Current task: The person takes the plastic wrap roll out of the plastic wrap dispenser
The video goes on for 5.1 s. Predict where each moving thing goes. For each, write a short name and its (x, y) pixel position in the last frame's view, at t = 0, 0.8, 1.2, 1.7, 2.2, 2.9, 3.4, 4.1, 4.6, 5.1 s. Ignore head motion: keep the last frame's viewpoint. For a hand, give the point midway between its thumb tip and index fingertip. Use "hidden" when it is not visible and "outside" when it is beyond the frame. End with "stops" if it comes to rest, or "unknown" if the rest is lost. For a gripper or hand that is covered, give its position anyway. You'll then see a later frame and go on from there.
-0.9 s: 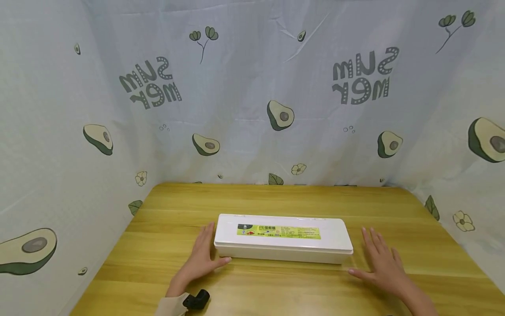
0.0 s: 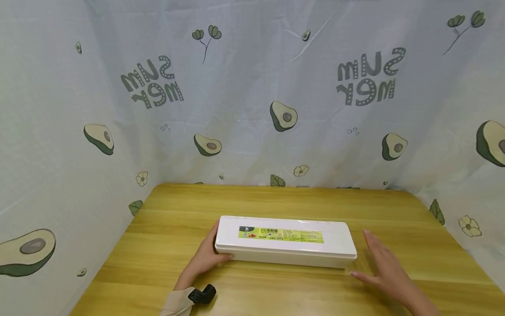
right hand: (368, 252) (367, 245) (357, 238) (348, 233) (339, 231) (329, 229) (321, 229) (310, 229) (298, 229) (289, 231)

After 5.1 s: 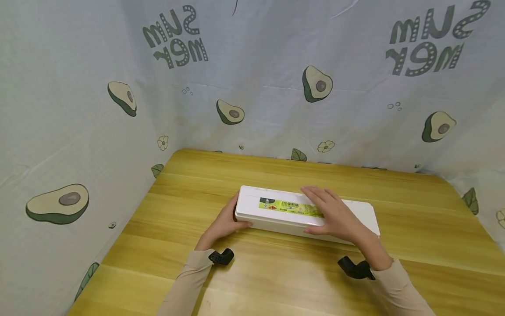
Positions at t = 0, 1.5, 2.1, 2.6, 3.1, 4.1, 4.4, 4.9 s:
white dispenser lid with green label: (306, 210) (306, 210) (307, 207) (316, 207) (327, 209) (354, 212) (362, 215) (373, 217)
right hand: (312, 211) (298, 214) (297, 211) (306, 210) (316, 210) (343, 211) (350, 212) (360, 214)

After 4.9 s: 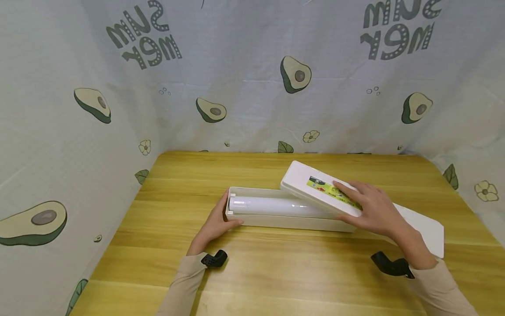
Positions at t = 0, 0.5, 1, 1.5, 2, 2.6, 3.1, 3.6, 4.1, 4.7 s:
white dispenser lid with green label: (358, 204) (367, 207) (376, 211) (388, 215) (397, 218) (406, 220) (420, 224) (429, 227) (435, 228) (446, 229)
right hand: (345, 202) (355, 204) (363, 205) (374, 208) (381, 209) (391, 209) (403, 209) (410, 210) (416, 209) (430, 209)

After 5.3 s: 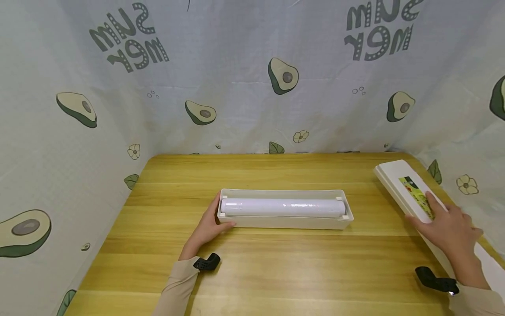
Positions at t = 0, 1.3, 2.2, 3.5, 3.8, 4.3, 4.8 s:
white dispenser lid with green label: (442, 222) (460, 231) stops
right hand: (432, 203) (461, 214) (461, 216) (440, 203) (436, 201) (426, 199) (414, 197)

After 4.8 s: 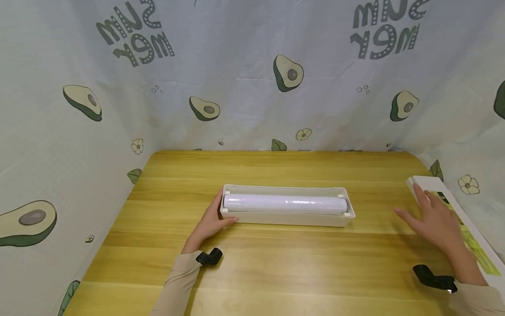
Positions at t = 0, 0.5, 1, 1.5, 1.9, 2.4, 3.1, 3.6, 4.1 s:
right hand: (417, 196) (410, 195) (400, 192) (394, 191) (387, 191) (375, 190) (357, 192) (348, 193) (338, 197)

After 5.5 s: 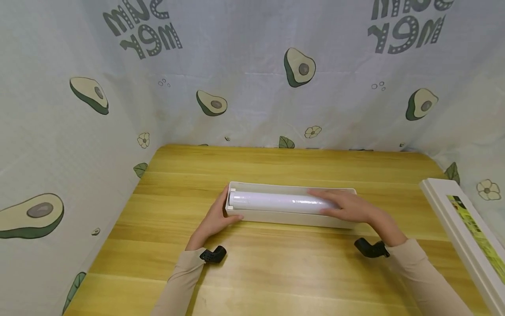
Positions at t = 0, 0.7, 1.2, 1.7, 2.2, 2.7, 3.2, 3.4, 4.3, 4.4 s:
plastic wrap roll: (290, 203) (290, 203) (290, 202) (292, 198) (295, 195) (303, 194) (311, 191) (316, 191) (328, 188) (329, 188)
right hand: (323, 202) (321, 204) (323, 205) (326, 202) (331, 201) (341, 202) (354, 201) (357, 201) (371, 203) (373, 203)

